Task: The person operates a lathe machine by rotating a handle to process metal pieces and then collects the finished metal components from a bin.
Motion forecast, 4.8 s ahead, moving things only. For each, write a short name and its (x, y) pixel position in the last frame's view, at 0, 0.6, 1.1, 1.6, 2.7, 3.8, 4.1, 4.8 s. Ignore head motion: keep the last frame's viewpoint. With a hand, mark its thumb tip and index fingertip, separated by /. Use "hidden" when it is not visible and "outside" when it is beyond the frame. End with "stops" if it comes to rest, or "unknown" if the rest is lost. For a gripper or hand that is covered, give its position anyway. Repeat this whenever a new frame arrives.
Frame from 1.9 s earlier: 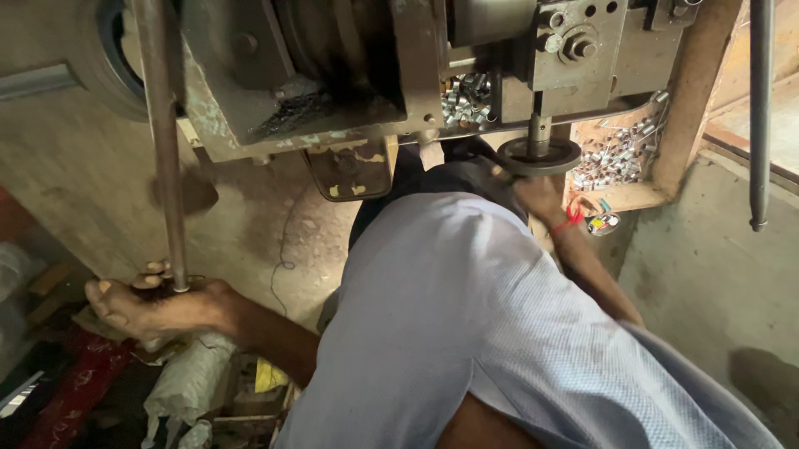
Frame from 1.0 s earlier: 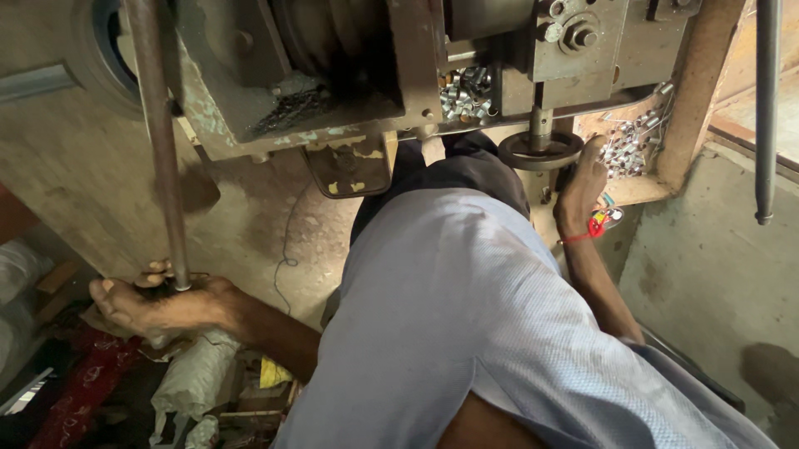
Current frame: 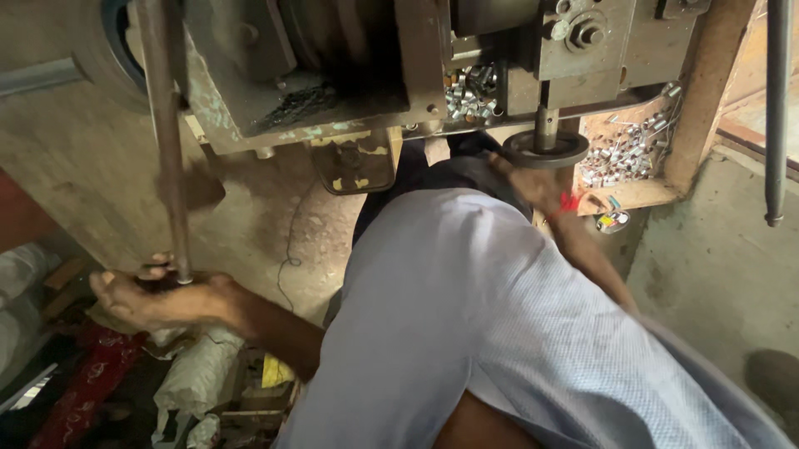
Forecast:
left hand: (120, 288)/(102, 271) (105, 289)/(95, 272) (102, 291)/(86, 282) (113, 289)/(89, 276) (104, 294)/(85, 280) (114, 290)/(91, 274) (116, 292)/(93, 275) (111, 300)/(89, 283)
right hand: (510, 163)/(511, 157) (569, 154)/(542, 171) (594, 146)/(553, 151) (539, 154)/(544, 151) (508, 174)/(503, 183) (507, 177)/(496, 162) (542, 179)/(532, 189) (550, 161)/(540, 160)

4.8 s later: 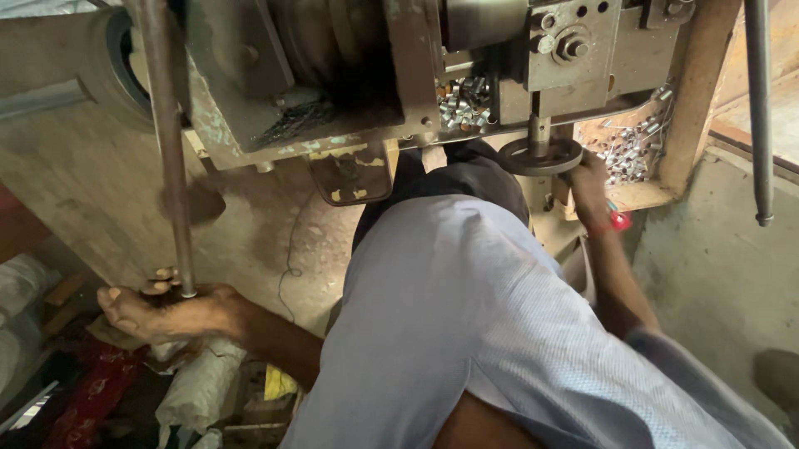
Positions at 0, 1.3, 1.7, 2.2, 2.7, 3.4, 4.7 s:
long steel lever with black knob: (171, 148) (166, 144) (163, 139) (173, 129) (168, 130) (174, 130) (176, 141)
left hand: (118, 299)/(97, 283) (123, 300)/(115, 275) (127, 298)/(109, 282) (130, 289)/(108, 274) (122, 289)/(100, 272) (127, 286)/(107, 269) (125, 294)/(106, 277)
right hand: (550, 161)/(540, 161) (519, 159)/(517, 163) (521, 179)/(514, 173) (558, 169)/(543, 185) (596, 144)/(555, 146) (568, 158)/(551, 156) (513, 168)/(514, 162)

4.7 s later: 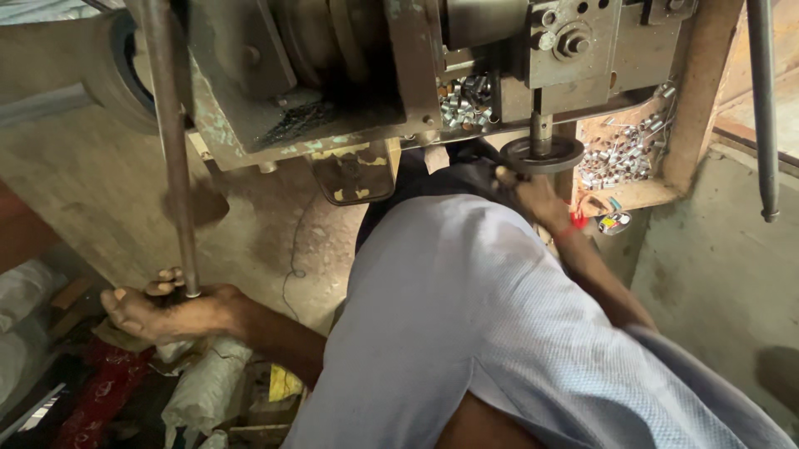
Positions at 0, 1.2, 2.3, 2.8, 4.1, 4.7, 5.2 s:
left hand: (125, 302)/(107, 285) (128, 297)/(105, 286) (124, 312)/(114, 291) (124, 312)/(112, 292) (133, 289)/(99, 289) (144, 279)/(136, 285) (115, 312)/(102, 291)
right hand: (512, 169)/(512, 164) (556, 149)/(552, 142) (524, 175)/(514, 182) (599, 137)/(571, 148) (513, 163)/(516, 164) (560, 153)/(534, 160) (596, 134)/(562, 144)

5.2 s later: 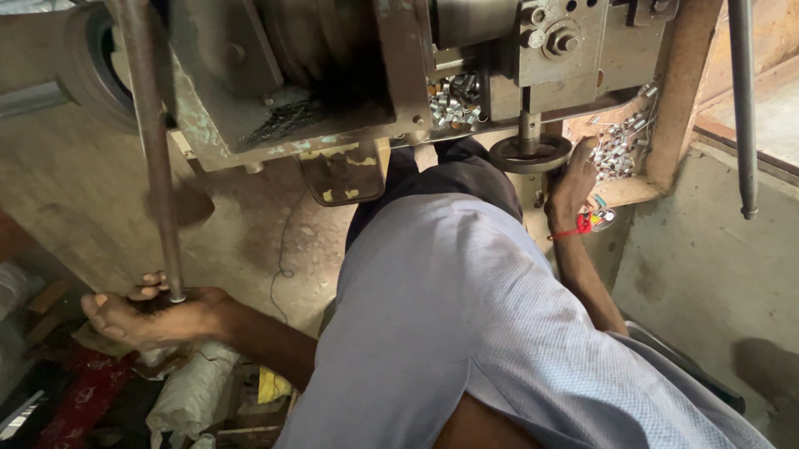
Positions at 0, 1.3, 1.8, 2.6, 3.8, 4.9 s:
long steel lever with black knob: (156, 151) (170, 146) (172, 149) (178, 144) (174, 151) (168, 148)
left hand: (103, 314)/(90, 293) (139, 273)/(129, 283) (122, 296)/(100, 282) (131, 281)/(147, 275) (118, 298)/(103, 281) (122, 295)/(98, 280)
right hand: (589, 140)/(555, 148) (550, 169)/(535, 176) (580, 155)/(548, 158) (544, 159)/(529, 164) (523, 163)/(516, 153) (500, 161)/(510, 157)

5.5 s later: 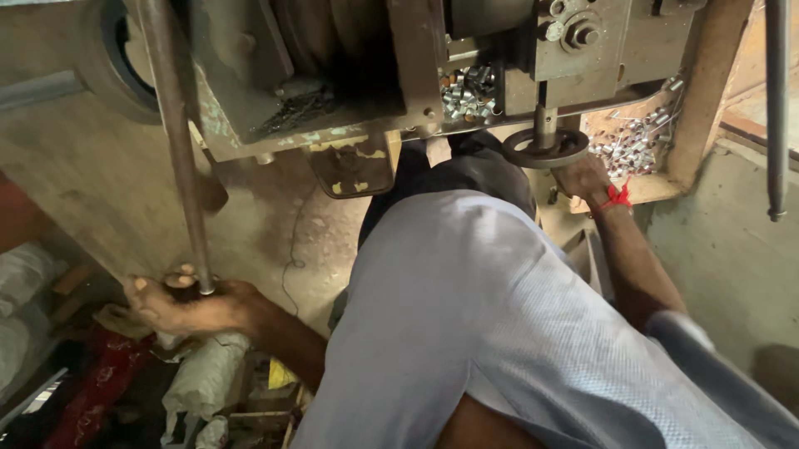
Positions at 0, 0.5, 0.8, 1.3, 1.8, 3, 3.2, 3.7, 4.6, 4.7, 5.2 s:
left hand: (147, 295)/(136, 276) (124, 293)/(102, 279) (122, 295)/(101, 280) (127, 294)/(105, 278) (128, 292)/(104, 275) (147, 273)/(131, 280) (129, 306)/(111, 287) (129, 322)/(119, 291) (147, 291)/(128, 281) (127, 297)/(117, 279) (130, 294)/(125, 281)
right hand: (539, 160)/(530, 149) (527, 159)/(528, 152) (593, 147)/(553, 151) (608, 135)/(568, 154) (578, 159)/(567, 163) (593, 151)/(554, 156) (611, 144)/(560, 146) (566, 148)/(547, 175) (529, 163)/(525, 165) (528, 182)/(517, 187) (573, 156)/(547, 158)

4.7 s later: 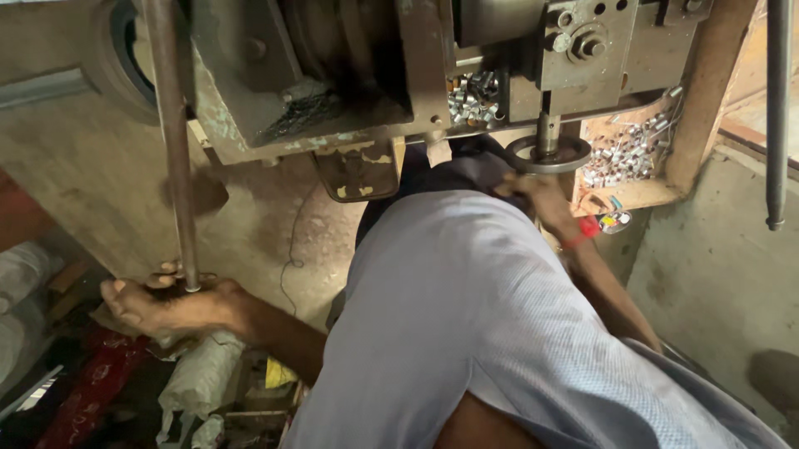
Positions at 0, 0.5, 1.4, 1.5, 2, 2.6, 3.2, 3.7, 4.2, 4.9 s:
long steel lever with black knob: (177, 146) (173, 147) (175, 145) (174, 144) (182, 145) (169, 138) (166, 138) (165, 138) (174, 140) (158, 135)
left hand: (125, 291)/(115, 273) (128, 288)/(122, 275) (157, 268)/(123, 276) (143, 271)/(126, 269) (157, 276)/(146, 269) (119, 282)/(98, 268) (120, 277)/(130, 268) (120, 281)/(96, 265) (186, 262)/(140, 279) (112, 284)/(89, 271)
right hand: (525, 181)/(515, 186) (570, 155)/(545, 157) (517, 155)/(512, 155) (553, 150)/(545, 146) (540, 156)/(526, 146) (516, 172)/(512, 182) (610, 139)/(558, 140) (519, 157)/(509, 154) (532, 163)/(524, 149) (524, 161)/(519, 165)

